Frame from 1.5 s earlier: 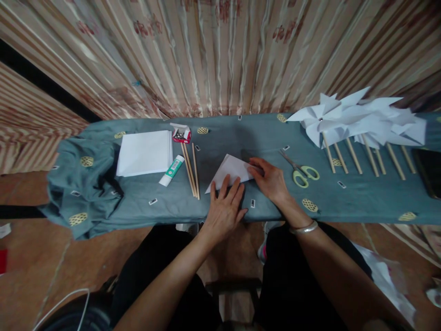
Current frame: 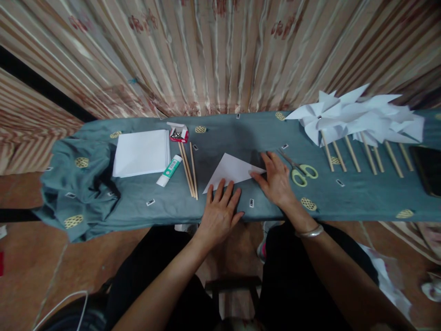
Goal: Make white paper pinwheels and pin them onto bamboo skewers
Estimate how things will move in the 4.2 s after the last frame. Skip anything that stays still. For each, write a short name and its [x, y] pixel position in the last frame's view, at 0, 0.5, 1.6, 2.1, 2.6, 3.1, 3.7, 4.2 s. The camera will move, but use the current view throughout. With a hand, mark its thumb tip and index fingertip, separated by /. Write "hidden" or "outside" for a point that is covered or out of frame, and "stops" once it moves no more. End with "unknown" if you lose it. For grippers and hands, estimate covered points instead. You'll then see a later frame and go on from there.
white square paper sheet: [230, 171] [231, 171] [244, 170] [245, 173] [253, 175] [247, 186] [242, 190] [233, 182]
left hand: [241, 213]/[240, 191] [233, 217]/[233, 196] [228, 193]/[217, 166] [228, 178]/[229, 162] [234, 187]/[245, 186] [233, 209]/[241, 199] [229, 210]/[234, 205] [221, 203]/[223, 196]
right hand: [253, 172]/[259, 155] [261, 171]/[256, 161] [269, 178]/[269, 174] [268, 183]/[267, 178] [268, 173]/[267, 162] [268, 181]/[261, 180] [264, 204]/[254, 200] [246, 179]/[244, 178]

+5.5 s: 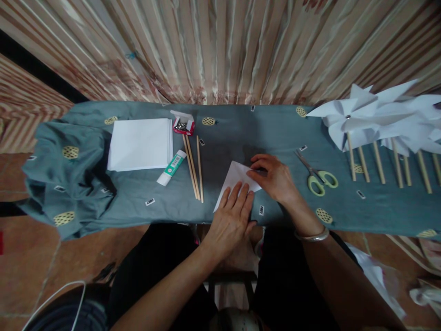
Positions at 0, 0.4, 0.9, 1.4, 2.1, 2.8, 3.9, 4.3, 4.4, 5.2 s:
white square paper sheet: [237, 180] [237, 180] [241, 180] [245, 180] [243, 184] [257, 200] [264, 172] [258, 177] [253, 168] [220, 134]
green-handled scissors: [314, 175] [314, 175] [314, 175] [314, 175] [314, 175] [314, 175] [314, 175] [314, 175] [315, 172] [269, 196]
left hand: [255, 222]/[253, 194] [255, 221]/[252, 193] [255, 222]/[252, 193] [236, 226]/[238, 201] [218, 227]/[217, 200] [242, 217]/[248, 208] [249, 183]/[238, 160] [246, 171]/[236, 160] [241, 165]/[230, 154] [188, 145]/[192, 137]
right hand: [249, 171]/[249, 172] [249, 171]/[250, 172] [253, 187]/[260, 162] [273, 179]/[284, 157] [269, 180]/[265, 170] [288, 198]/[275, 196] [294, 178]/[291, 175] [324, 170]/[314, 165] [328, 174]/[322, 167] [277, 210]/[267, 190]

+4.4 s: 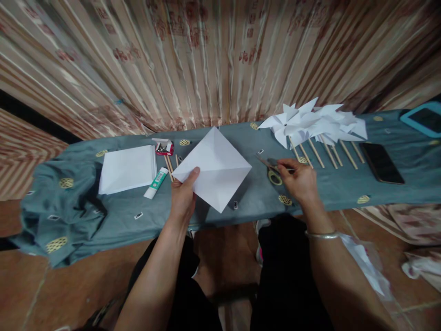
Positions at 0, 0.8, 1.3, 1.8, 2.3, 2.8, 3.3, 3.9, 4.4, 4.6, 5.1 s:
white square paper sheet: [214, 170] [189, 151] [187, 149] [195, 151] [194, 151] [193, 152] [193, 152] [198, 154] [201, 155] stops
green-handled scissors: [272, 168] [237, 192] [225, 204] [227, 202] stops
left hand: [203, 168]/[198, 163] [165, 161]/[169, 155] [164, 162]/[170, 155] [174, 160]/[180, 158] [174, 160]/[180, 159] [172, 160]/[179, 158] [172, 160]/[179, 159] [178, 161]/[184, 161] [180, 162]/[185, 159] stops
right hand: [277, 167]/[274, 164] [239, 198]/[234, 187] [221, 215]/[213, 207] [221, 212]/[213, 204] [220, 213]/[213, 204] [220, 214]/[213, 205] [218, 215]/[214, 206] [217, 214]/[212, 204] [217, 213]/[214, 203] stops

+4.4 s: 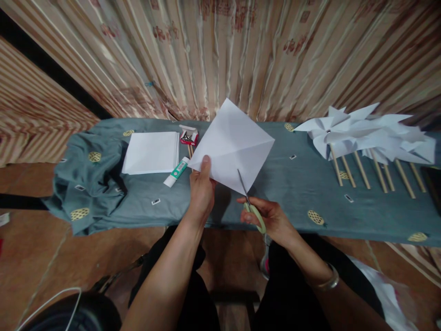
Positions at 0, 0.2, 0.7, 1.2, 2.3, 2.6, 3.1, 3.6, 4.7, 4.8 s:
white square paper sheet: [232, 149] [233, 150] [234, 151] [236, 154] [238, 155] [238, 155] [240, 156] [239, 156] [242, 178] [247, 185]
green-handled scissors: [249, 203] [249, 202] [250, 202] [250, 201] [252, 201] [252, 201] [253, 201] [252, 201] [316, 182] [312, 181]
left hand: [210, 153]/[213, 151] [211, 155]/[213, 152] [212, 155]/[215, 154] [213, 157]/[212, 151] [216, 158]/[220, 157] [218, 158]/[220, 157] [219, 158]/[220, 157] [218, 159]/[221, 158] [221, 165]/[220, 166] [228, 169]/[226, 172]
right hand: [240, 217]/[235, 204] [241, 215]/[236, 203] [241, 213]/[237, 204] [240, 213]/[238, 203] [242, 212]/[240, 207] [241, 212]/[239, 206] [241, 211]/[240, 207] [241, 210]/[240, 205] [300, 192]/[295, 180] [293, 190]/[295, 176]

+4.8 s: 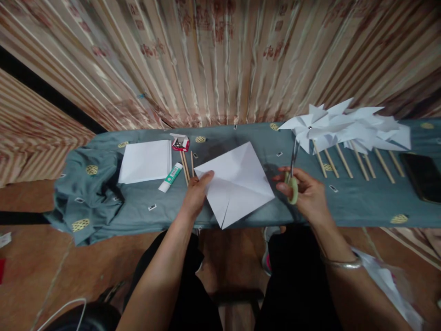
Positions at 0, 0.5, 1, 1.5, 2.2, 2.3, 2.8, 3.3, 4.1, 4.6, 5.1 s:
white square paper sheet: [235, 185] [255, 172] [238, 173] [216, 158] [214, 154] [214, 154] [218, 156] [217, 156] [216, 156] [220, 157] [224, 158]
green-handled scissors: [291, 176] [293, 170] [273, 173] [260, 192] [249, 204] [249, 204] stops
left hand: [215, 171]/[216, 174] [213, 168]/[233, 168] [240, 179]/[233, 170] [209, 165]/[199, 156] [207, 163]/[197, 152] [207, 163]/[198, 153] [211, 164]/[204, 156] [216, 167]/[203, 155] [217, 169]/[204, 155] [223, 173]/[211, 156] [227, 176]/[212, 158]
right hand: [275, 186]/[278, 173] [272, 176]/[276, 171] [255, 178]/[261, 172] [249, 198]/[245, 191] [240, 218]/[239, 211] [240, 218]/[239, 211] [239, 217]/[239, 211] [238, 218]/[238, 212] [237, 217]/[238, 212] [237, 216]/[238, 209] [237, 215]/[237, 208]

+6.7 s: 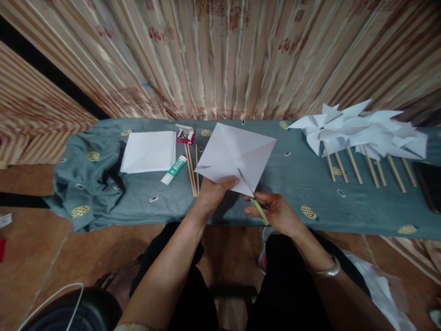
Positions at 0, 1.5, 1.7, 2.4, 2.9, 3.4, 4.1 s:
white square paper sheet: [235, 157] [239, 160] [239, 160] [223, 157] [250, 181] [256, 154] [218, 149]
green-handled scissors: [254, 199] [255, 199] [255, 198] [288, 193] [285, 175] [289, 169] [261, 195]
left hand: [241, 179]/[230, 166] [244, 182]/[236, 172] [245, 182]/[236, 170] [228, 175]/[218, 159] [244, 194]/[242, 188] [251, 184]/[248, 170] [199, 155]/[205, 147]
right hand: [242, 212]/[243, 207] [243, 208]/[250, 211] [242, 208]/[249, 210] [281, 201]/[272, 198] [271, 185]/[270, 177] [270, 168]/[272, 169] [256, 198]/[247, 197]

